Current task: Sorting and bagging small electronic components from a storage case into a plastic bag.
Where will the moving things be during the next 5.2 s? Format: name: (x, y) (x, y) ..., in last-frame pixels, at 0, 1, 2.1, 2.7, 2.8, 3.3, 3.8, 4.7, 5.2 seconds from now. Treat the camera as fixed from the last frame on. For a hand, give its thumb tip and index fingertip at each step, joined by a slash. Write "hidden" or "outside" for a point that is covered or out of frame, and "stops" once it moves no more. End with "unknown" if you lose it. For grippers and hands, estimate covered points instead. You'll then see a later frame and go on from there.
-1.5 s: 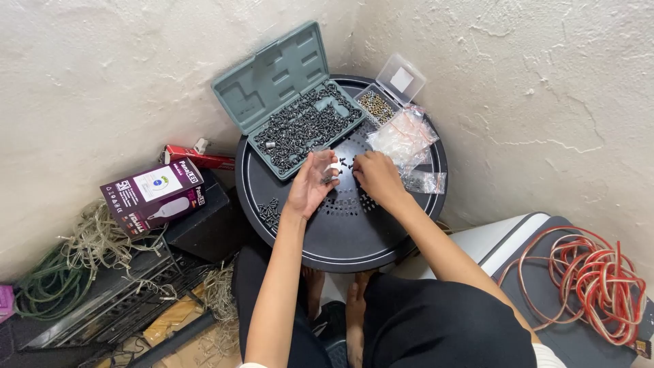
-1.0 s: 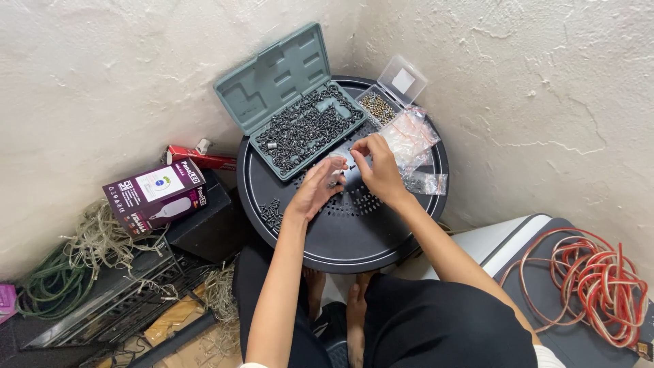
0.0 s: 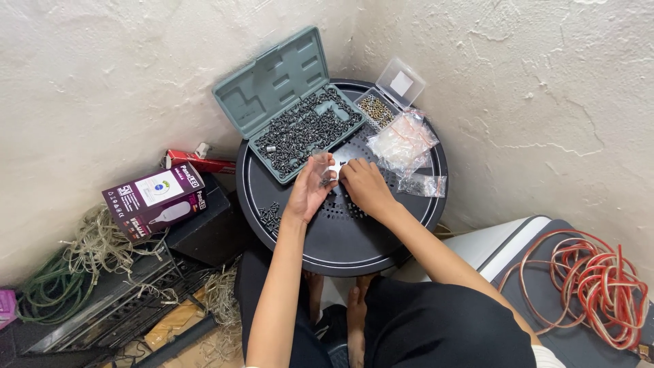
small clear zip bag of black screws: (325, 172) (335, 171) (326, 177) (323, 170) (324, 172) (325, 170) (324, 168) (324, 156) (328, 152)
left hand: (310, 156)/(330, 155) (325, 159)/(339, 162) (316, 162)/(335, 162) (310, 154)/(331, 153) (313, 155)/(332, 155) (313, 152)/(334, 153) (312, 152)/(333, 153) (312, 141)/(334, 140) (317, 136)/(339, 136)
right hand: (344, 181)/(346, 179) (349, 153)/(345, 153) (350, 154)/(351, 155) (356, 165)/(354, 159) (355, 166)/(355, 160) (364, 164)/(361, 157) (367, 166)/(363, 154) (360, 163)/(359, 160) (356, 152)/(359, 149)

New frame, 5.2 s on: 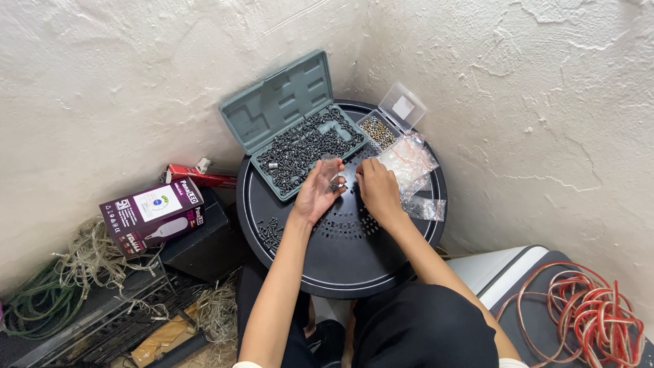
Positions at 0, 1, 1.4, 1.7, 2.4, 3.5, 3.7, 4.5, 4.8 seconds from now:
small clear zip bag of black screws: (329, 176) (342, 185) (336, 184) (322, 177) (332, 182) (320, 179) (316, 179) (322, 178) (333, 186)
left hand: (319, 160)/(341, 160) (334, 172)/(349, 173) (328, 170)/(344, 171) (309, 163)/(330, 162) (321, 167)/(342, 167) (307, 165)/(328, 163) (302, 164)/(324, 161) (309, 165)/(329, 163) (327, 172)/(341, 170)
right hand: (357, 176)/(360, 173) (346, 169)/(346, 166) (359, 162)/(356, 158) (352, 194)/(353, 185) (351, 172)/(353, 171) (350, 183)/(349, 178) (343, 195)/(344, 184) (347, 192)/(347, 193) (355, 170)/(352, 167)

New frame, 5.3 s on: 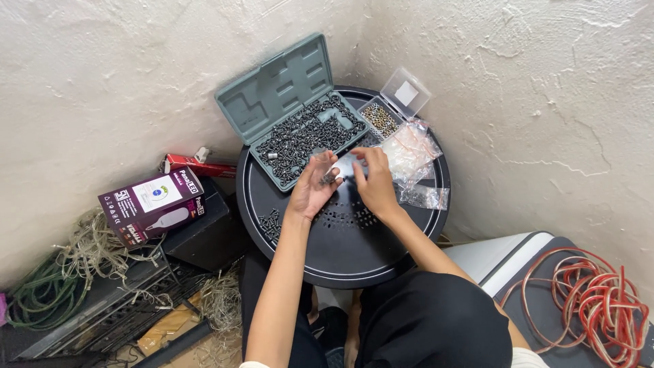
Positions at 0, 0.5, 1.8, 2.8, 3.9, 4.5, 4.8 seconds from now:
small clear zip bag of black screws: (324, 169) (323, 168) (342, 167) (353, 161) (346, 177) stops
left hand: (313, 155)/(331, 153) (312, 155)/(331, 152) (326, 155)/(350, 154) (341, 165)/(344, 164) (344, 162)/(349, 166) (345, 167)/(350, 170) (347, 169)/(350, 174)
right hand: (354, 163)/(352, 153) (357, 181)/(350, 181) (355, 156)/(355, 156) (354, 158)/(356, 156) (350, 167)/(349, 165) (352, 166)/(353, 165) (352, 167)/(354, 166)

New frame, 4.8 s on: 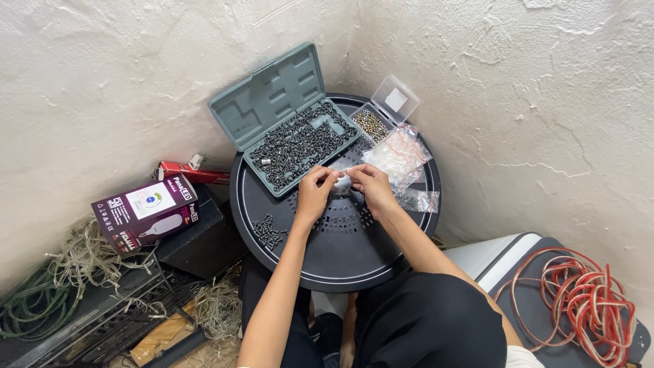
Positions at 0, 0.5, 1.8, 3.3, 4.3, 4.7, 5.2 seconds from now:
small clear zip bag of black screws: (342, 182) (342, 183) (341, 178) (348, 169) (387, 189) (424, 197) (407, 196)
left hand: (339, 172)/(342, 177) (340, 173)/(339, 173) (332, 168)/(336, 173) (338, 174)/(338, 173) (371, 192)/(370, 181) (393, 225)/(408, 205) (390, 220)/(402, 203)
right hand: (345, 170)/(347, 169) (341, 174)/(343, 169) (345, 169)/(348, 168) (338, 179)/(343, 167) (386, 188)/(382, 185) (434, 197)/(427, 191) (412, 209)/(403, 188)

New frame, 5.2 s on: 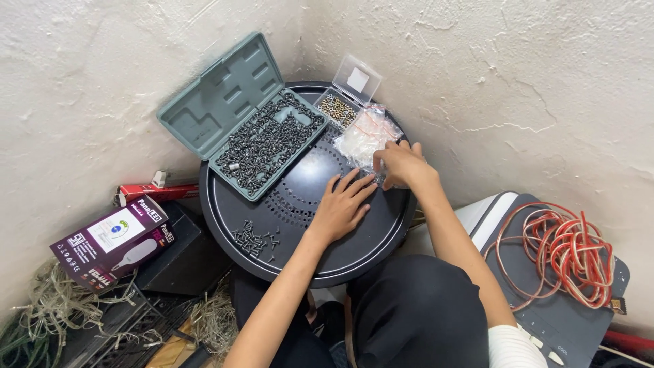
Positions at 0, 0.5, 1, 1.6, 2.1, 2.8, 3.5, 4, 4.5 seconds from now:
small clear zip bag of black screws: (381, 178) (389, 181) (399, 177) stops
left hand: (368, 206)/(377, 186) (344, 185)/(349, 182) (226, 181)/(235, 176) (240, 215)/(240, 210) (254, 234)/(250, 227) (255, 221)/(255, 221) (255, 222)/(252, 220) (290, 192)/(288, 187) (322, 169)/(317, 163)
right hand: (388, 189)/(377, 170) (373, 184)/(370, 170) (280, 261)/(271, 224) (268, 248)/(262, 229) (276, 229)/(274, 228) (284, 226)/(282, 225) (282, 227)/(278, 225) (305, 187)/(301, 179) (328, 169)/(319, 157)

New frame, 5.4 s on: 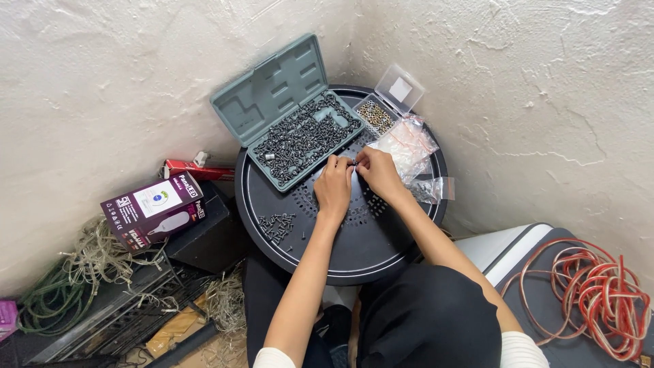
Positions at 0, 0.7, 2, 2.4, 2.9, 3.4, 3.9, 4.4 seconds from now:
left hand: (352, 170)/(349, 166) (352, 169)/(348, 169) (347, 167)/(347, 170) (347, 167)/(347, 169) (342, 163)/(344, 166) (336, 169)/(341, 169) (341, 173)/(338, 161) (346, 168)/(346, 160)

